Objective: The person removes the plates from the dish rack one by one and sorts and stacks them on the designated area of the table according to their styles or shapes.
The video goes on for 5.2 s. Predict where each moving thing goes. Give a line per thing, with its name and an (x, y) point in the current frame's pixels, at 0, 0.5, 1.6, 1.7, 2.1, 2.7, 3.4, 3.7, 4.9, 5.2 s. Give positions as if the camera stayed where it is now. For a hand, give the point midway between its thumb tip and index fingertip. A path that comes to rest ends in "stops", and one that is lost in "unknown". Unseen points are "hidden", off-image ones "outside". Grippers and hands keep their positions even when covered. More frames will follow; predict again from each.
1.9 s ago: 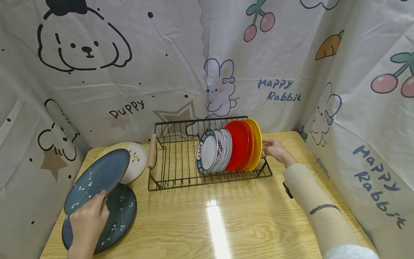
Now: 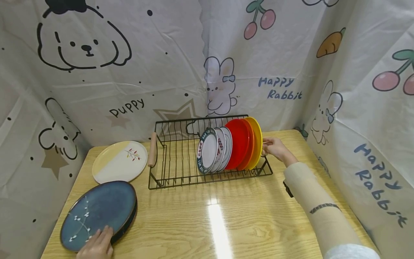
blue floral plate: (98, 215) (100, 216) (102, 213) (102, 213) (101, 213) (88, 208) stops
left hand: (111, 228) (116, 232) (128, 226) (128, 226) (127, 226) (130, 203) (145, 147) (150, 146) stops
right hand: (255, 142) (254, 142) (254, 142) (254, 142) (255, 142) (255, 143) (255, 142) (254, 143) (257, 122) (252, 116)

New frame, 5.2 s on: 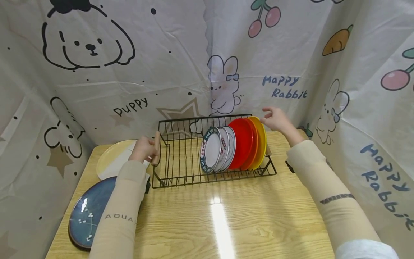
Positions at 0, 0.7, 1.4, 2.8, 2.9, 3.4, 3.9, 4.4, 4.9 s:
yellow plate: (262, 142) (261, 143) (262, 142) (279, 115) (282, 114) (294, 123) (289, 142) (286, 148) (284, 151)
right hand: (255, 115) (254, 128) (254, 129) (290, 108) (293, 109) (304, 127) (297, 147) (292, 155) (292, 161)

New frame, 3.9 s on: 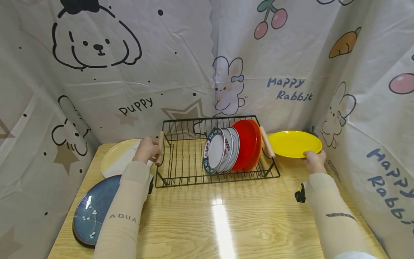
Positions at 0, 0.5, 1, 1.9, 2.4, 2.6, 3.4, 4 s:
yellow plate: (294, 144) (290, 150) (288, 153) (287, 156) stops
right hand: (302, 150) (296, 157) (296, 164) (292, 171) (293, 171) unknown

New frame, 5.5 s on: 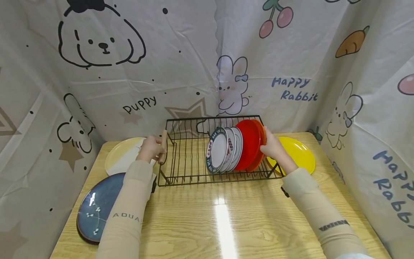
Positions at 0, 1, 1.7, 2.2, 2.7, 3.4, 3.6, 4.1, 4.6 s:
orange plate: (262, 144) (265, 137) (279, 116) (300, 115) (302, 134) (296, 151) (295, 152) (293, 155) (293, 156)
right hand: (254, 137) (264, 127) (287, 114) (309, 119) (310, 141) (305, 160) (304, 163) (301, 167) (301, 169)

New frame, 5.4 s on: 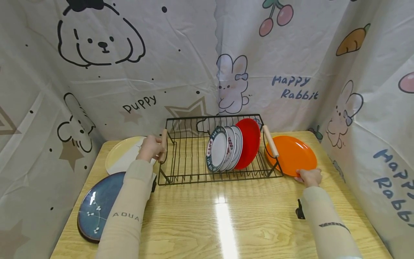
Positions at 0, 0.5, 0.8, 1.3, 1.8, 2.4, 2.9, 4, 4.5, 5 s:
red plate: (250, 144) (250, 144) (250, 144) (250, 144) (250, 144) (250, 144) (248, 144) (252, 133) (266, 120) (291, 116)
right hand: (299, 170) (304, 161) (301, 137) (277, 119) (258, 124) (249, 133) (248, 137) (256, 127) (273, 118) (299, 117)

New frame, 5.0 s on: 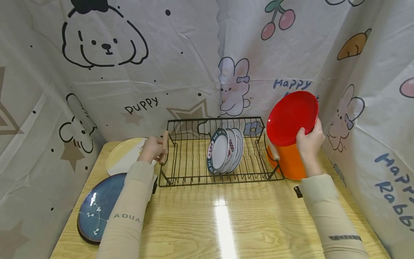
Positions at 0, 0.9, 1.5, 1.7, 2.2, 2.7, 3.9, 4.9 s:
red plate: (292, 119) (304, 144) (298, 153) (296, 154) (295, 157) (293, 157) (297, 158) (297, 158)
right hand: (301, 120) (310, 150) (304, 162) (304, 164) (301, 169) (297, 171) (304, 169) (266, 124)

